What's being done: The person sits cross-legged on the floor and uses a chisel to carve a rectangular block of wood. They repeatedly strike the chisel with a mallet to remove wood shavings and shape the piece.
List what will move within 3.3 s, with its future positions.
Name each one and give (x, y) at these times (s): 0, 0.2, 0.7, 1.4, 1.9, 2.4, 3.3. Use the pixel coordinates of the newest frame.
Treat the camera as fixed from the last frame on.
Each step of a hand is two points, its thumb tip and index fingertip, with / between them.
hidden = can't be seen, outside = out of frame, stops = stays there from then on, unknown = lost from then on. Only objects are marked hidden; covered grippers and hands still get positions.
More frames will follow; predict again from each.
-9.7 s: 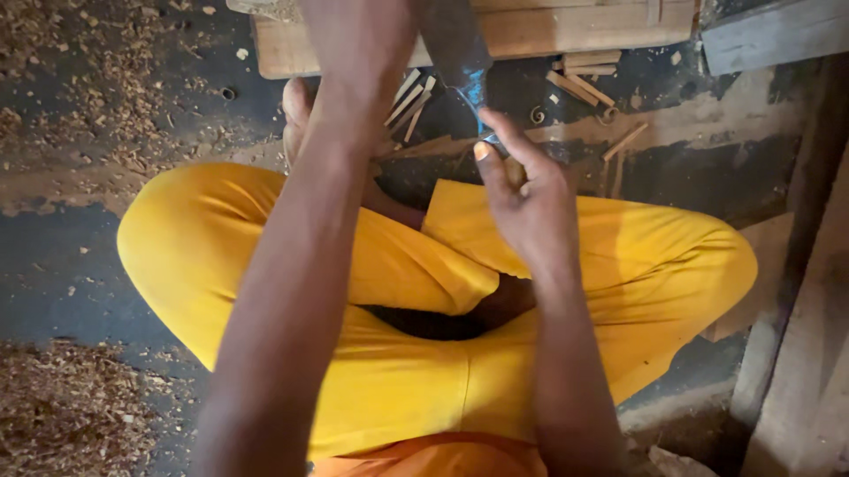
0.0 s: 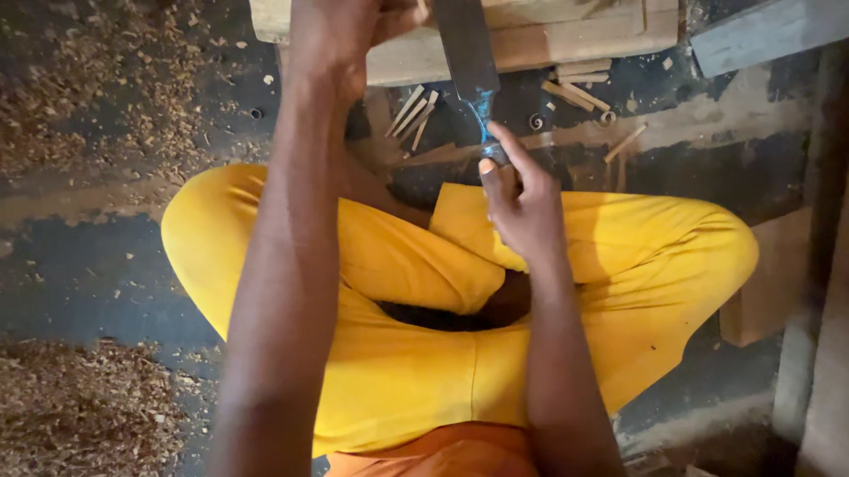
wide chisel with blue neck: (478, 86) (513, 72) (520, 71) (502, 76) (505, 70) (526, 65) (535, 72)
thin wooden stick: hidden (438, 18) (441, 55) (446, 122) stops
right hand: (483, 166)/(490, 126) (526, 149)/(532, 101) (540, 147)/(544, 96) (519, 146)/(524, 92) (518, 140)/(525, 88) (535, 130)/(542, 80) (543, 130)/(551, 78)

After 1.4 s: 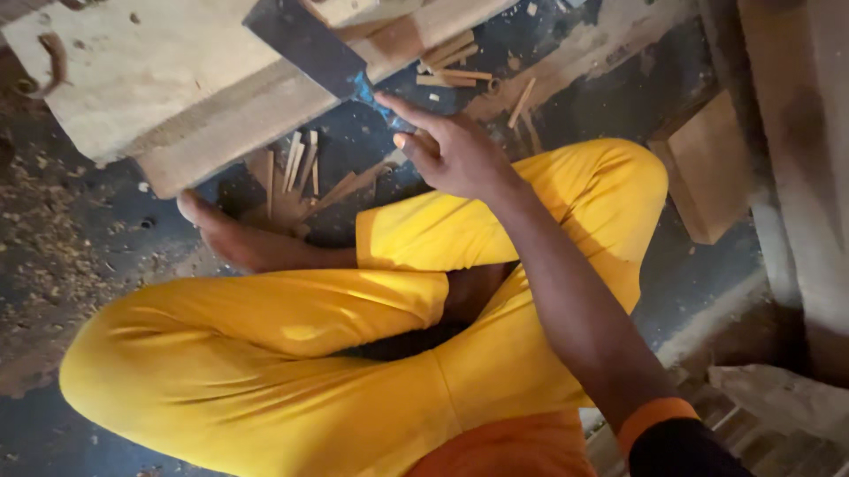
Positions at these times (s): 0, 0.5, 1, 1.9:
wide chisel with blue neck: (350, 78) (350, 71) (370, 58) (384, 60)
left hand: (177, 466)/(240, 424) outside outside (283, 325)/(381, 309)
right hand: (402, 140)/(381, 86) (399, 135)/(380, 82) (411, 118)/(393, 67) (420, 115)/(402, 60)

